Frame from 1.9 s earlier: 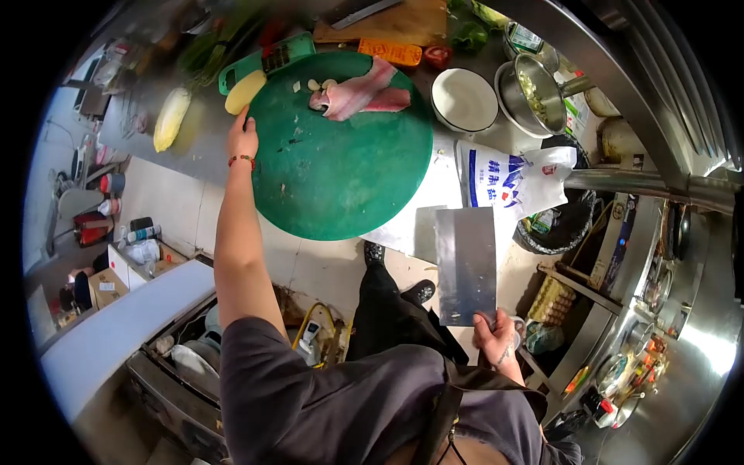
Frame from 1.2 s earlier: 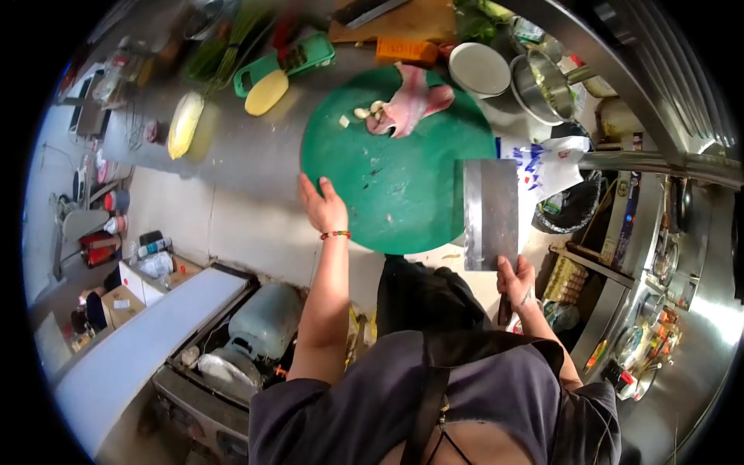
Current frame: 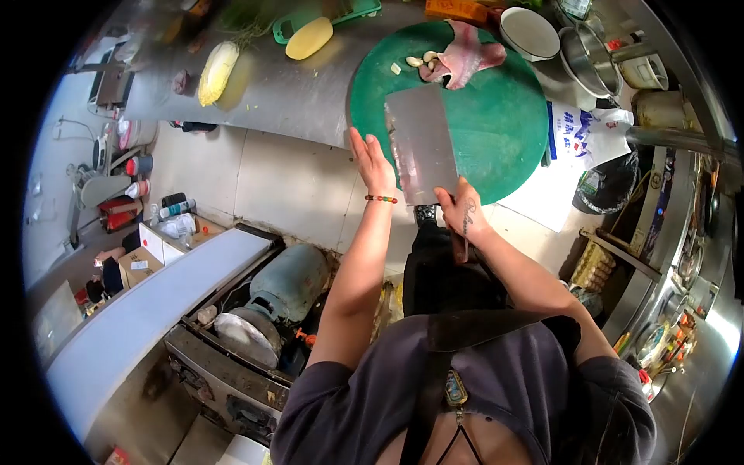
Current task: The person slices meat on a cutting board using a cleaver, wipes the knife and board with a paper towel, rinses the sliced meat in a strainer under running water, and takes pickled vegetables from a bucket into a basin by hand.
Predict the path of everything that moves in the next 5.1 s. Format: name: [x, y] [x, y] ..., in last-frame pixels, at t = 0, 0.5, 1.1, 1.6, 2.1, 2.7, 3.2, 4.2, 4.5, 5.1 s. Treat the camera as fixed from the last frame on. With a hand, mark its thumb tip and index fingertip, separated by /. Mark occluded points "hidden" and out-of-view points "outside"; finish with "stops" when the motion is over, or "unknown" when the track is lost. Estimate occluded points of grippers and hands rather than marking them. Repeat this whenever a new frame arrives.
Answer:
steel cleaver: [422, 146] [431, 185] [639, 211] [655, 247] [622, 260] [603, 231] [570, 200] [580, 231] [532, 205] [509, 195]
wide pink fish fillet: [462, 53] [462, 53] [462, 53] [462, 53] [473, 42] [523, 96] [492, 158] [529, 167] [486, 164] [482, 158]
left hand: [368, 137]/[353, 128] [459, 193]/[402, 157] [636, 232]/[635, 209] [628, 201]/[626, 194] [470, 52]/[455, 37] [525, 81]/[531, 58] [454, 146]/[453, 133] [560, 160]/[518, 148] [458, 193]/[469, 178] [477, 166]/[476, 161]
right hand: [437, 190]/[450, 191] [466, 227]/[462, 225] [634, 232]/[633, 233] [647, 267]/[645, 265] [613, 279]/[611, 281] [588, 272]/[588, 278] [572, 244]/[567, 242] [565, 272]/[559, 277] [540, 248]/[536, 252] [518, 238]/[516, 238]

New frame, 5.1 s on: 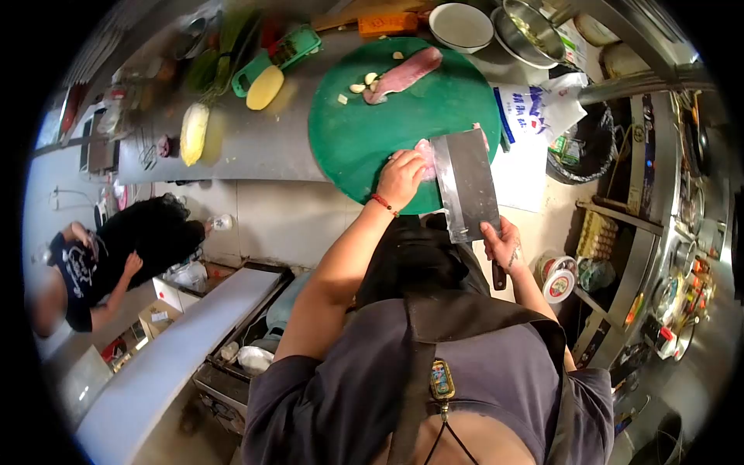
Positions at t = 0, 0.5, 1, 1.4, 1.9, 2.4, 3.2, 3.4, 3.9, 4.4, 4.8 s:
steel cleaver: [466, 186] [458, 166] [457, 179] [446, 163] [440, 180] [439, 187] [451, 147] [458, 188] [448, 177] [440, 162] [450, 201]
wide pink fish fillet: [428, 159] [427, 162] [430, 162] [477, 142] [469, 144] [466, 145] [423, 160] [422, 157] [470, 140] [467, 138] [440, 144]
left hand: [425, 168]/[423, 164] [423, 170]/[423, 167] [425, 169]/[424, 167] [420, 170]/[419, 168] [413, 172]/[412, 171] [406, 168]/[406, 166] [423, 171]/[421, 169] [423, 170]/[422, 169] [420, 168]/[419, 165] [421, 171]/[419, 169] [400, 144]/[407, 140]
right hand: [483, 225]/[483, 225] [473, 203]/[477, 212] [472, 214]/[478, 217] [461, 198]/[470, 211] [455, 213]/[465, 207] [454, 224]/[466, 217] [463, 182]/[472, 190] [467, 218]/[475, 215] [460, 211]/[469, 209] [453, 197]/[470, 196] [470, 240]/[483, 233]

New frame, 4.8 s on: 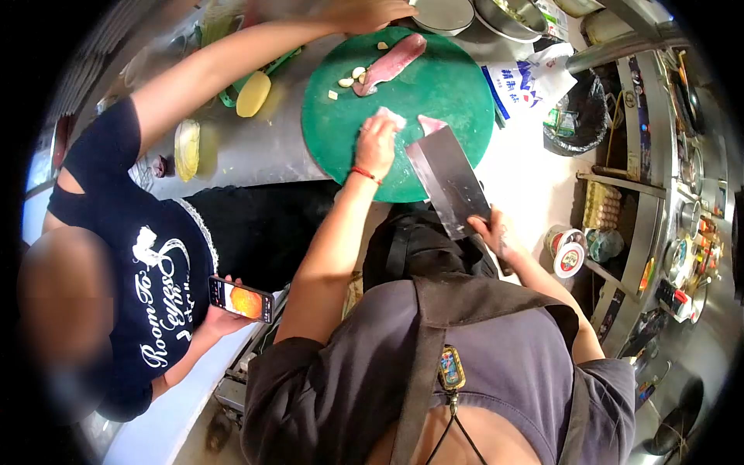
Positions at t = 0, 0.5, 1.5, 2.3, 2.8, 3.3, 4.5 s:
steel cleaver: [449, 183] [494, 156] [461, 160] [435, 144] [424, 131] [425, 126] [480, 104]
wide pink fish fillet: [431, 127] [442, 151] [431, 159] [415, 155] [413, 153] [419, 146] [434, 115]
left hand: [392, 132]/[399, 127] [441, 162]/[440, 137] [430, 164]/[431, 162] [419, 160]/[420, 157] [417, 161]/[415, 158] [413, 152]/[415, 150] [438, 124]/[424, 114]
right hand: [473, 218]/[484, 210] [506, 196]/[509, 196] [488, 192]/[490, 185] [458, 179]/[470, 177] [442, 164]/[458, 162] [450, 157]/[463, 146] [518, 129]/[513, 127]

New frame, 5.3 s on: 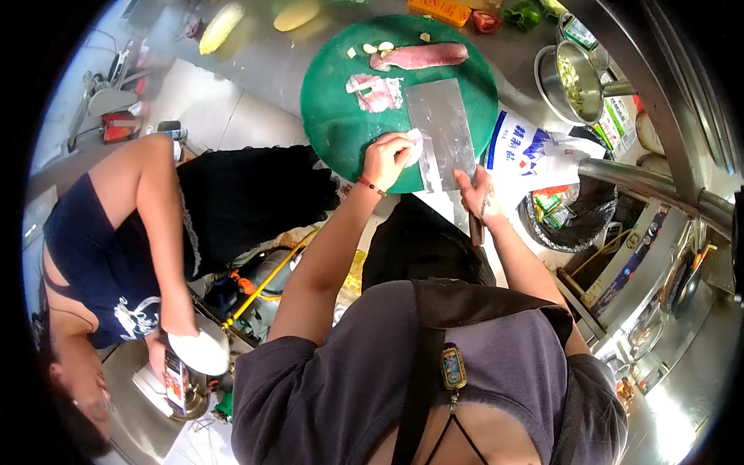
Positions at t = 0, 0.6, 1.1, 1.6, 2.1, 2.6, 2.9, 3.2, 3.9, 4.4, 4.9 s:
steel cleaver: [442, 136] [438, 165] [442, 171] [445, 132] [447, 150] [437, 160] [434, 145] [425, 114] [456, 146] [451, 136] [443, 129]
wide pink fish fillet: [413, 146] [407, 147] [407, 145] [407, 139] [407, 133] [403, 135] [404, 135] [414, 152] [417, 126] [417, 117] [412, 120]
left hand: [411, 149]/[411, 147] [406, 147]/[406, 146] [405, 147]/[406, 147] [370, 124]/[370, 120] [406, 137]/[406, 133] [405, 139]/[407, 137] [407, 136]/[406, 134] [415, 155]/[414, 153] [417, 127]/[419, 118] [415, 125]/[418, 122] [417, 127]/[416, 126]
right hand: [456, 176]/[464, 183] [455, 203]/[461, 190] [458, 208]/[466, 196] [472, 175]/[479, 166] [466, 189]/[467, 187] [451, 196]/[461, 186] [445, 179]/[457, 177] [439, 151]/[454, 157] [475, 184]/[480, 179] [464, 176]/[476, 176] [452, 168]/[461, 167]

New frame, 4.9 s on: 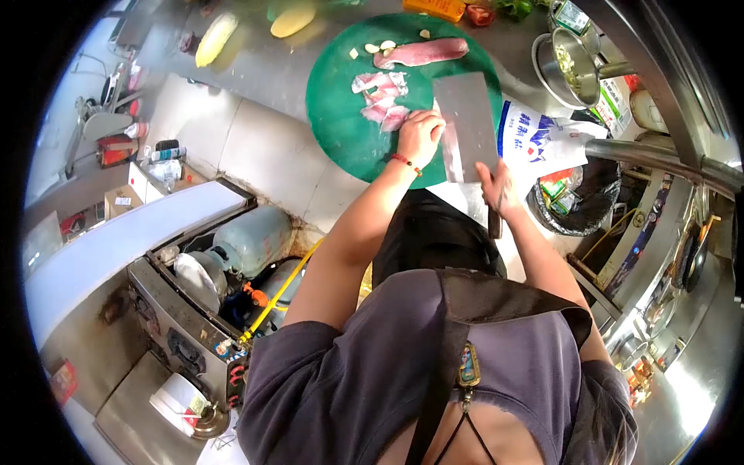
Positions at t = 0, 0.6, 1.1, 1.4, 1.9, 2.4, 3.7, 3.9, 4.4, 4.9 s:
steel cleaver: [466, 128] [462, 116] [484, 128] [432, 157] [471, 107] [449, 109] [505, 219] [498, 226] [503, 216] [437, 187]
wide pink fish fillet: [438, 119] [440, 129] [463, 134] [477, 137] hidden hidden hidden hidden hidden hidden
long narrow pink fish fillet: [423, 52] [423, 52] [430, 50] [430, 45] [347, 31] [305, 143] [450, 138] [449, 140] [457, 134] [432, 136]
left hand: [442, 127]/[441, 125] [442, 132]/[443, 131] [413, 57]/[416, 47] [405, 39]/[405, 35] [315, 40]/[330, 25] [280, 149]/[296, 142] [398, 173]/[424, 162] [399, 169]/[410, 161] [422, 156]/[418, 150] [366, 146]/[366, 140]
right hand: [478, 165]/[486, 164] [472, 155]/[483, 162] [502, 181]/[509, 174] [478, 206]/[479, 197] [508, 158]/[507, 150] [464, 159]/[465, 149] [469, 255]/[478, 247] [458, 262]/[464, 256] [460, 261]/[470, 250] [427, 232]/[437, 225]

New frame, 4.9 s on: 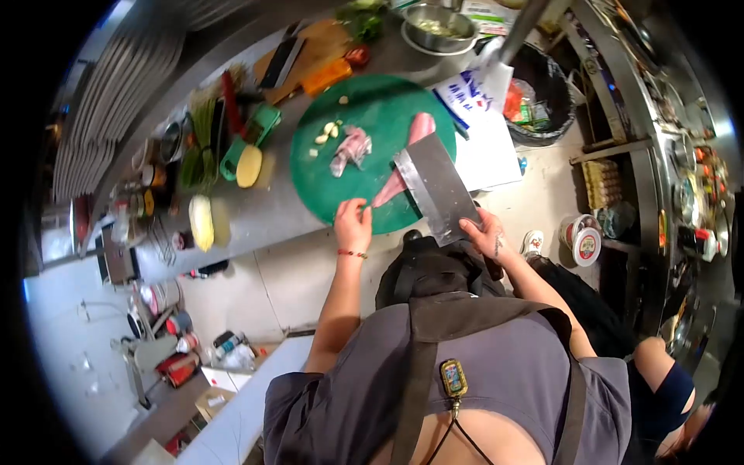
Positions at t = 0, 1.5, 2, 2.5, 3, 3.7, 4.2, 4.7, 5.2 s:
steel cleaver: [437, 189] [424, 224] [430, 183] [418, 182] [406, 173] [430, 216] [426, 167] [416, 170] [407, 162]
long narrow pink fish fillet: [402, 165] [409, 156] [406, 159] [406, 151] [410, 151] [409, 153] [400, 171] [410, 146] [418, 138]
left hand: [368, 210]/[364, 205] [380, 199]/[379, 197] [394, 190]/[393, 188] [392, 192]/[391, 191] [391, 192]/[390, 190] [371, 174]/[373, 172] [399, 185]/[398, 184] stops
right hand: [461, 223]/[463, 215] [447, 251]/[457, 240] [451, 212]/[459, 209] [439, 213]/[452, 210] [426, 203]/[437, 196] [453, 247]/[461, 234] [448, 195]/[459, 195] [439, 202]/[449, 197] [428, 195]/[443, 187]

